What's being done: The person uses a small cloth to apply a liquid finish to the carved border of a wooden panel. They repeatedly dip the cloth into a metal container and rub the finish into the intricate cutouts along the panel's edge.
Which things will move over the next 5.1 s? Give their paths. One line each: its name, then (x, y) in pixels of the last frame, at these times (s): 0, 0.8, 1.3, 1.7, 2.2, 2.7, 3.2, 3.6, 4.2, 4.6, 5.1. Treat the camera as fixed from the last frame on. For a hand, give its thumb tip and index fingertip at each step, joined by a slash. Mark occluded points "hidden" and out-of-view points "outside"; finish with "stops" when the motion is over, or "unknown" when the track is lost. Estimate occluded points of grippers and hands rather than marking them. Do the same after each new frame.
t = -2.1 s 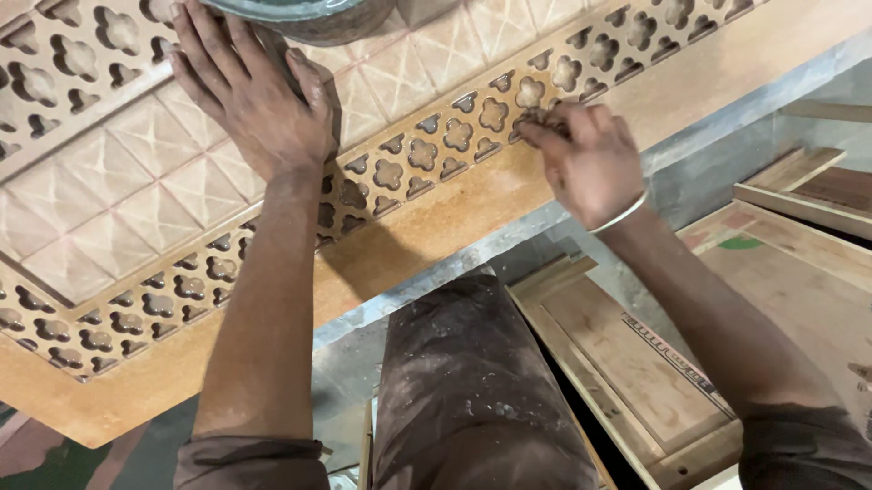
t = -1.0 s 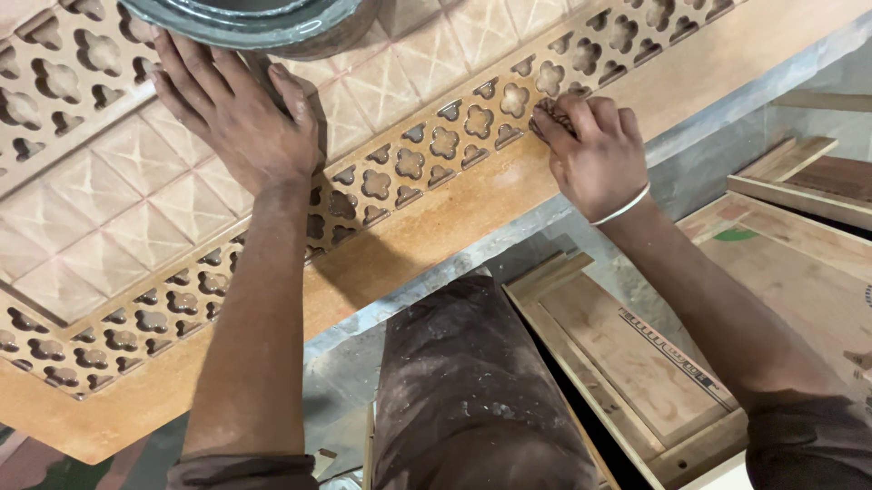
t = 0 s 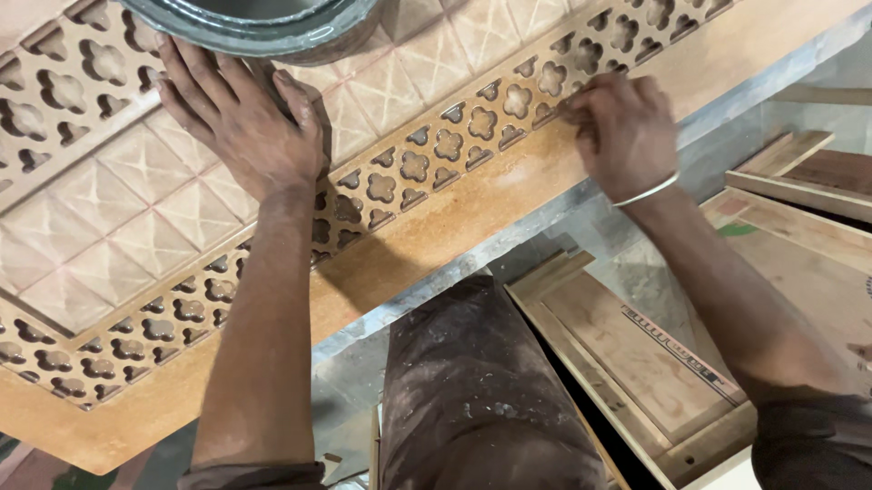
small brown striped cloth: (572, 112) (555, 107) (554, 114) (523, 133) (523, 106) (522, 93) (556, 76) (526, 108) (544, 70) (522, 100) (529, 98)
right hand: (584, 126)/(574, 105) (546, 128)/(547, 125) (545, 134)/(548, 123) (520, 148)/(522, 132) (528, 124)/(528, 93) (522, 137)/(512, 87) (544, 115)/(533, 73) (533, 142)/(512, 118) (562, 102)/(539, 81) (546, 131)/(523, 99) (545, 124)/(515, 103)

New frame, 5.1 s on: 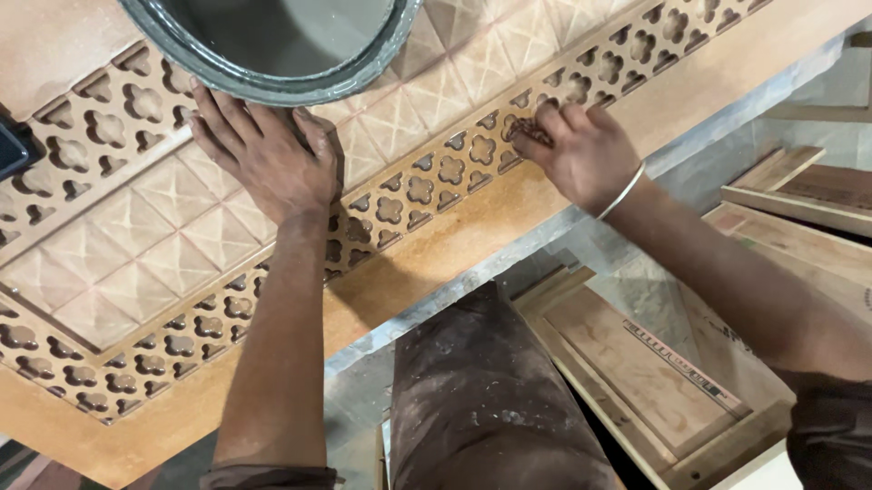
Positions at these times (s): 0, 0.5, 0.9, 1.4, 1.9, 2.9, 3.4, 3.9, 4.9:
small brown striped cloth: (529, 132) (482, 124) (445, 178) (326, 268) (455, 149) (382, 253) (480, 195) (399, 267) (542, 187)
left hand: (301, 116)/(236, 85) (285, 122)/(219, 87) (295, 115)/(230, 83) (272, 126)/(252, 90) (280, 125)/(279, 76) (297, 128)/(281, 73) (300, 124)/(277, 72) (333, 127)/(308, 107) (342, 132)/(297, 67)
right hand: (543, 156)/(515, 137) (501, 164)/(476, 123) (471, 183)/(438, 170) (354, 281)/(340, 267) (473, 182)/(445, 163) (388, 265)/(362, 252) (511, 205)/(473, 205) (414, 295)/(387, 274) (550, 206)/(547, 182)

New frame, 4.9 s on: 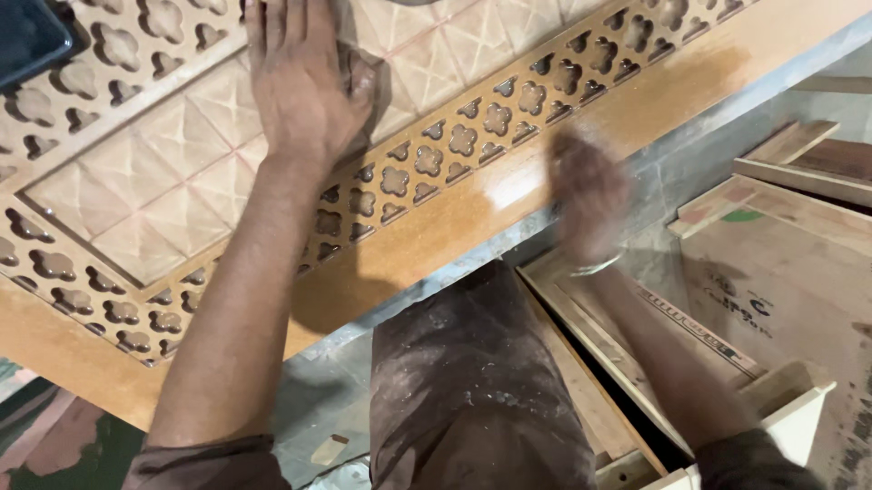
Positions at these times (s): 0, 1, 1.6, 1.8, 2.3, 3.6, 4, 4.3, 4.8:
small brown striped cloth: (570, 147) (356, 295) (384, 277) (258, 367) (53, 474) outside outside (287, 366) (432, 269)
left hand: (357, 63)/outside (112, 438)/(108, 416) (219, 447)/(213, 429) (190, 476)/(180, 461) outside outside/(169, 489) outside (125, 484)/(136, 456) outside
right hand: (575, 170)/(576, 142) (379, 326)/(340, 316) (405, 304)/(370, 291) (279, 406)/(234, 403) (105, 480)/outside outside outside (267, 361)/(270, 331) (452, 278)/(423, 220)

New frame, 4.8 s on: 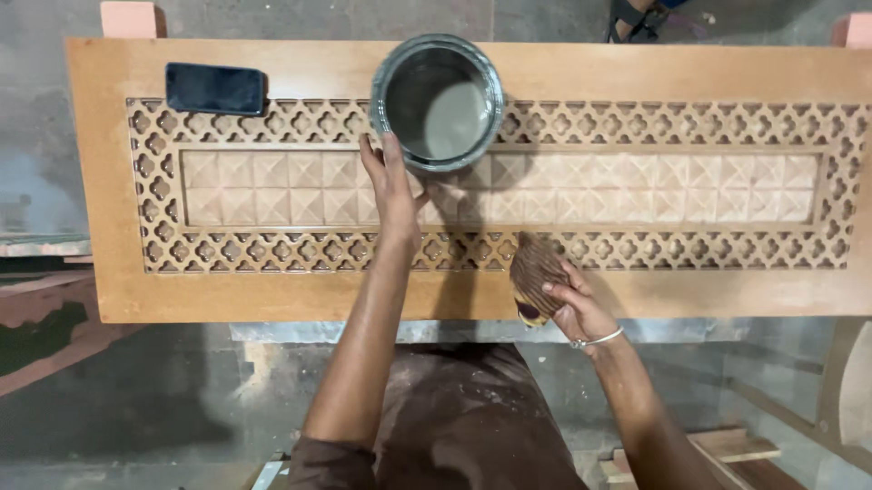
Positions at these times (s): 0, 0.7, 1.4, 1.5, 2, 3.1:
small brown striped cloth: (535, 279) (534, 187) (514, 141) (536, 137) (596, 152) (480, 220)
open metal can of finish: (437, 106) (456, 133) (536, 147) (536, 140) (536, 113) (584, 127)
left hand: (385, 141)/(362, 139) (433, 165)/(383, 129) (484, 157)/(450, 110) (487, 153)/(450, 109) (494, 144)/(454, 112) (452, 155)/(442, 119)
right hand: (548, 286)/(543, 251) (543, 203)/(534, 162) (511, 130)/(499, 110) (559, 127)/(532, 120) (601, 134)/(600, 136) (481, 240)/(473, 208)

